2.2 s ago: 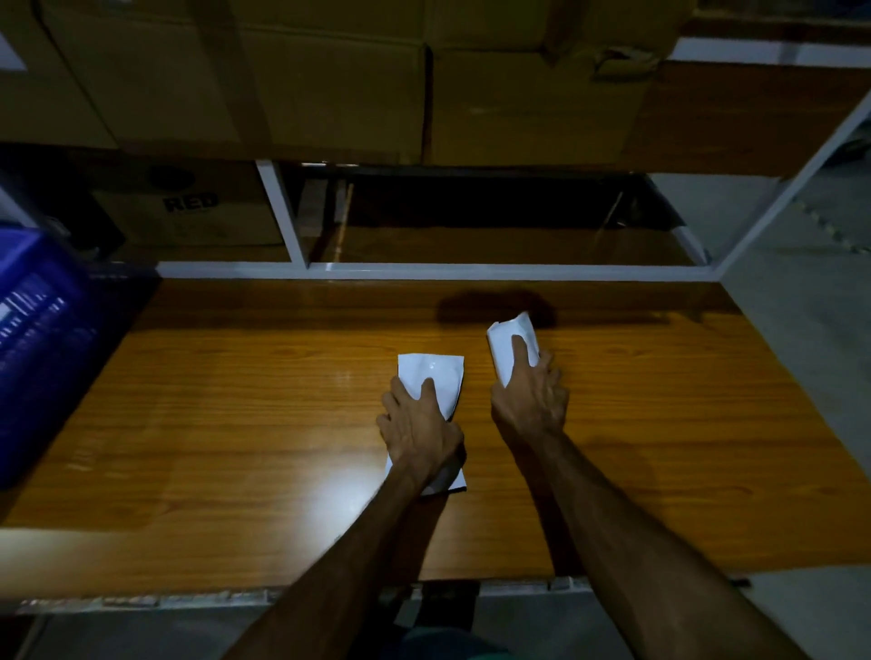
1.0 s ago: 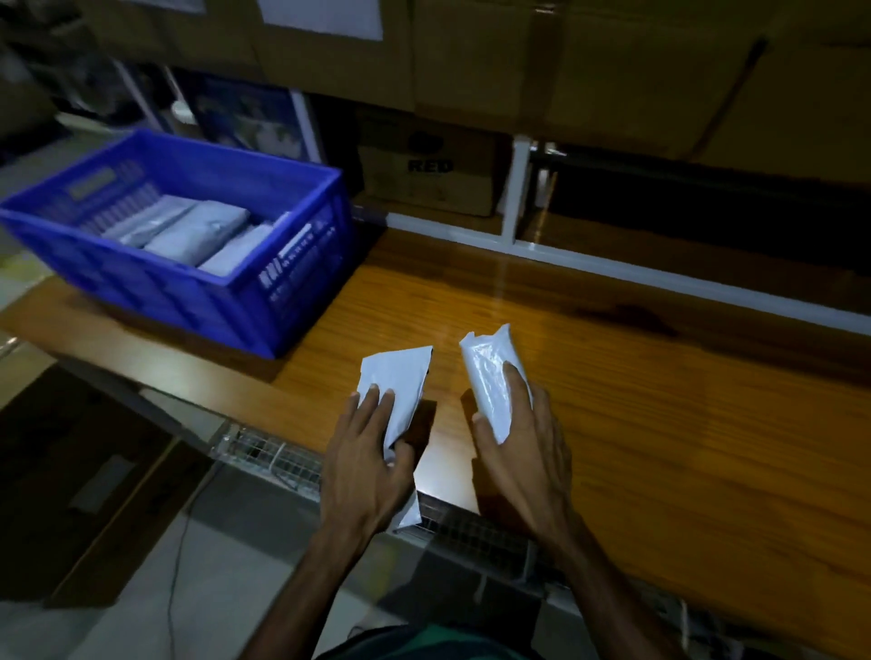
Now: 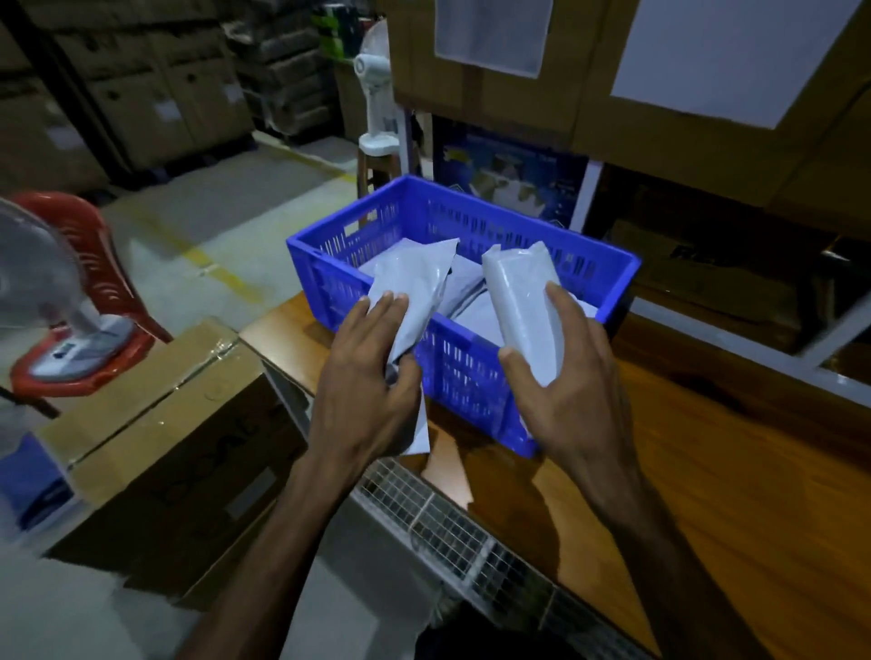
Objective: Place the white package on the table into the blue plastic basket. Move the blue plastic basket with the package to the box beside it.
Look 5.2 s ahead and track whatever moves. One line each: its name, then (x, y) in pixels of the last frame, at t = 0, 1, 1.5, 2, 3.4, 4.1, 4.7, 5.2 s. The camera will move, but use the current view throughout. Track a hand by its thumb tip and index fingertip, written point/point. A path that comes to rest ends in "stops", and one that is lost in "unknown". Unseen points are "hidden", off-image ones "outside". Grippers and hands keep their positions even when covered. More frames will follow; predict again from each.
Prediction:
flat white package: (406, 327) (391, 233) (392, 265) (395, 270) (378, 256) (377, 251) (290, 250) (111, 306)
rolled white package: (527, 310) (455, 255) (435, 264) (433, 274) (426, 272) (429, 275) (354, 264) (190, 286)
blue plastic basket: (460, 302) (460, 302) (460, 302) (460, 302) (451, 293) (452, 293) (375, 268) (217, 272)
left hand: (404, 356)/(398, 297) (397, 227)/(391, 228) (397, 265)/(400, 263) (403, 283)/(406, 266) (369, 194)/(368, 213) (375, 193)/(372, 216) (269, 193)/(275, 213) (12, 255)/(38, 273)
right hand: (507, 349)/(561, 284) (443, 252)/(480, 234) (411, 257)/(449, 248) (407, 270)/(446, 255) (599, 294)/(588, 317) (611, 285)/(589, 308) (520, 231)/(508, 255) (327, 183)/(328, 203)

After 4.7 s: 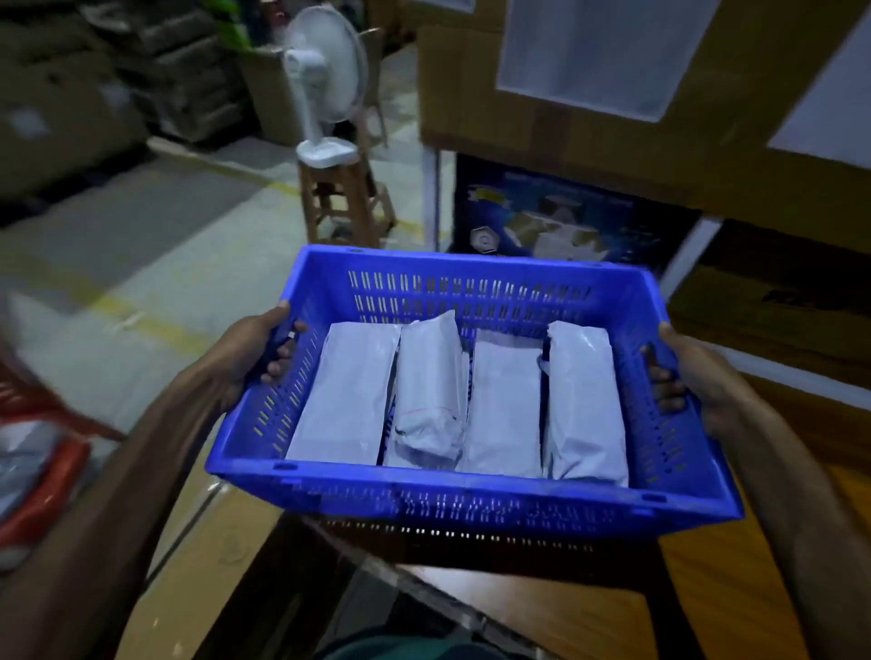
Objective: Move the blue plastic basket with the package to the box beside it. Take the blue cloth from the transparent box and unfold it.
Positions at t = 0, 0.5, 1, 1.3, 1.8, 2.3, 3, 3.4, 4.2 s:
flat white package: (348, 393) (78, 571) outside outside outside outside outside stops
rolled white package: (430, 385) (196, 473) (14, 542) (20, 524) (104, 545) (97, 560) (55, 570) stops
blue plastic basket: (470, 395) (249, 444) (82, 505) (83, 490) (156, 510) (145, 523) (147, 525) (99, 532) (106, 529)
left hand: (288, 304)/(303, 331) outside outside outside outside outside outside outside outside
right hand: (657, 324)/(647, 358) (368, 276)/(378, 306) (168, 297)/(191, 323) (158, 311)/(178, 334) (204, 356)/(221, 375) (196, 368)/(211, 385) (227, 410)/(234, 388) (128, 606)/(121, 611) outside

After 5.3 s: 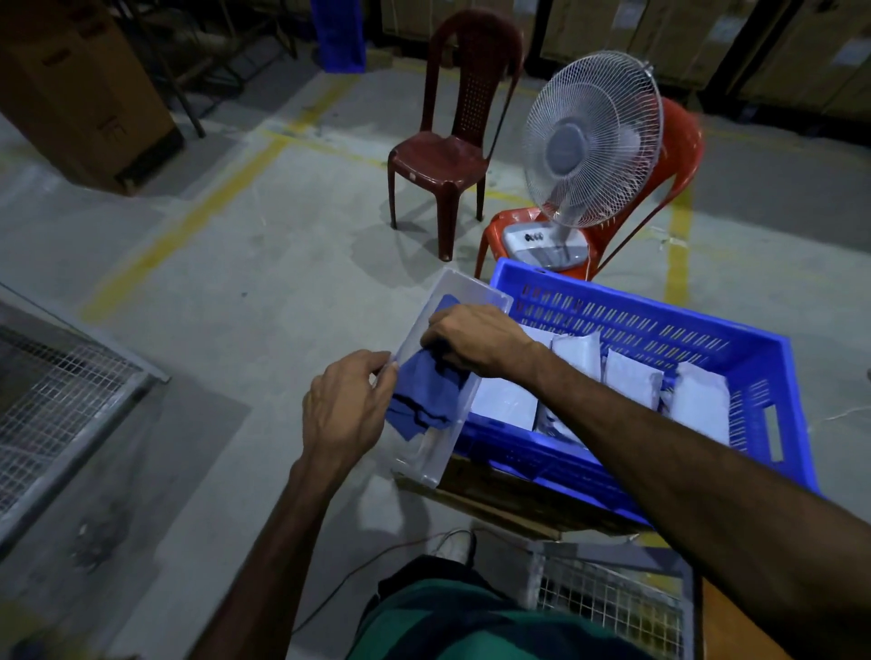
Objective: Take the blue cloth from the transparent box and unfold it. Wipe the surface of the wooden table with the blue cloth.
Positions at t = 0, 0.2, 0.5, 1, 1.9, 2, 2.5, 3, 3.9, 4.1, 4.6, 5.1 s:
transparent plastic box: (435, 378) (420, 364) (418, 344) (430, 375) (418, 387) stops
blue cloth: (430, 381) (428, 361) (455, 395) (508, 423) (589, 435) (630, 465) (706, 552) outside outside outside outside outside
left hand: (388, 358)/(383, 374) (376, 351)/(373, 368) (370, 345)/(368, 374) (400, 368)/(395, 387) (591, 422)/(581, 375) (633, 472)/(628, 392) (646, 515)/(653, 523) outside outside outside outside outside
right hand: (438, 349)/(430, 346) (454, 339)/(443, 329) (496, 367)/(486, 357) (559, 410)/(548, 395) (630, 431)/(632, 428) (643, 442)/(647, 437) (852, 596)/(786, 533) outside outside outside outside outside

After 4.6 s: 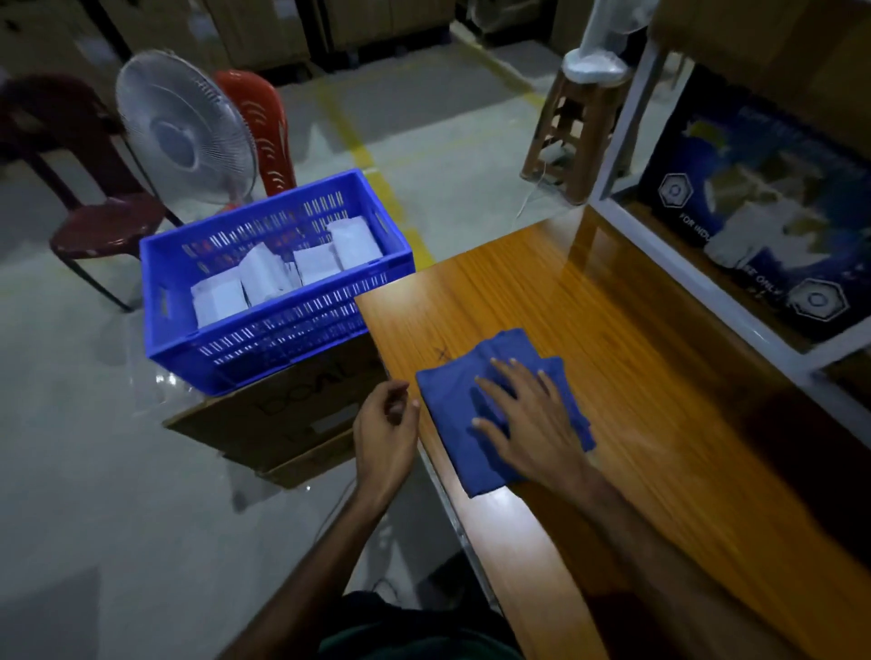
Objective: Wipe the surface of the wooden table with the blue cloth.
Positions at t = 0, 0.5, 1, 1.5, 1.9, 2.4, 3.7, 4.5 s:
blue cloth: (501, 408) (519, 352) (480, 297) (398, 319) (399, 318) (578, 242) (514, 347) (472, 287)
left hand: (415, 400)/(408, 385) (388, 390)/(367, 382) (372, 385)/(357, 384) (377, 380)/(363, 377) (380, 375)/(363, 373) (382, 377)/(365, 377) (405, 284)/(385, 271) (408, 282)/(398, 267)
right hand: (476, 416)/(482, 384) (476, 354)/(504, 323) (454, 306)/(452, 282) (371, 332)/(366, 310) (364, 335)/(353, 319) (547, 235)/(564, 219) (482, 356)/(490, 323) (449, 300)/(444, 279)

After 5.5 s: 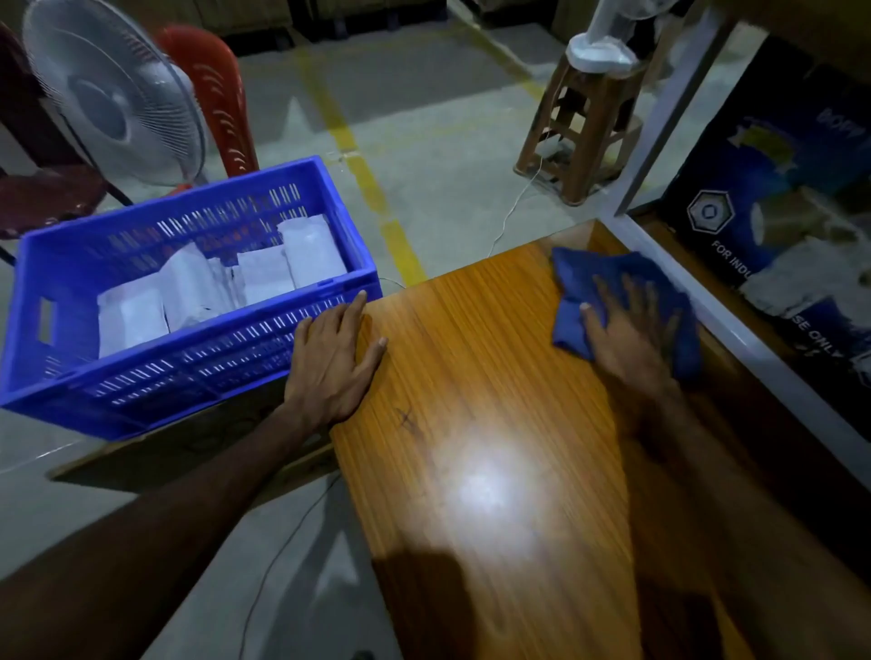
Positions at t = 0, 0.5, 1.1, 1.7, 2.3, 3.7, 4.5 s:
blue cloth: (623, 313) (497, 440) (429, 508) (542, 451) (707, 427) (846, 559) (851, 633)
left hand: (379, 335)/(359, 295) (381, 338)/(355, 295) (382, 339)/(357, 299) (389, 341)/(364, 308) (409, 430)/(363, 387) (463, 583)/(420, 524) (474, 579)/(427, 522)
right hand: (586, 308)/(601, 285) (470, 467)/(459, 416) (392, 541)/(393, 477) (478, 470)/(507, 405) (647, 413)/(667, 377) (787, 550)/(798, 501) (774, 611)/(798, 550)

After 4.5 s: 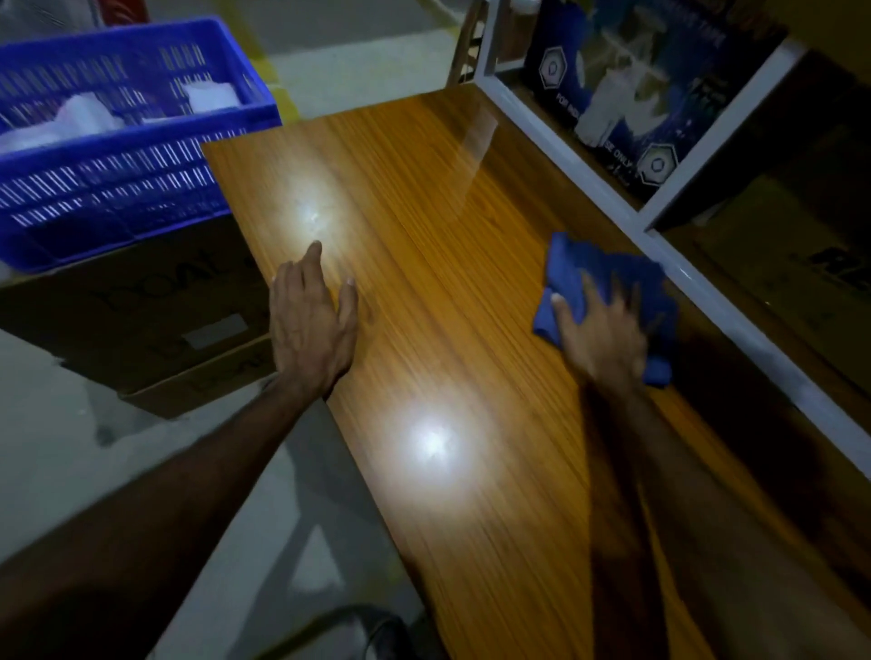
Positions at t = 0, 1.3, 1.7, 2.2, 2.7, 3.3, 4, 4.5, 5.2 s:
blue cloth: (606, 308) (594, 401) (569, 479) (697, 495) (592, 575) (564, 544) (754, 490) (765, 501) outside
left hand: (346, 277)/(312, 247) (393, 316)/(345, 281) (395, 316)/(346, 280) (432, 382)/(389, 347) (428, 379)/(384, 348) (431, 377)/(383, 352) (452, 437)/(409, 414) (454, 437)/(409, 412) (566, 615)/(529, 568)
right hand: (558, 295)/(584, 274) (557, 423)/(558, 370) (511, 483)/(538, 428) (654, 511)/(650, 454) (555, 620)/(544, 549) (518, 573)/(526, 505) (702, 472)/(720, 439) (714, 502)/(723, 453) outside

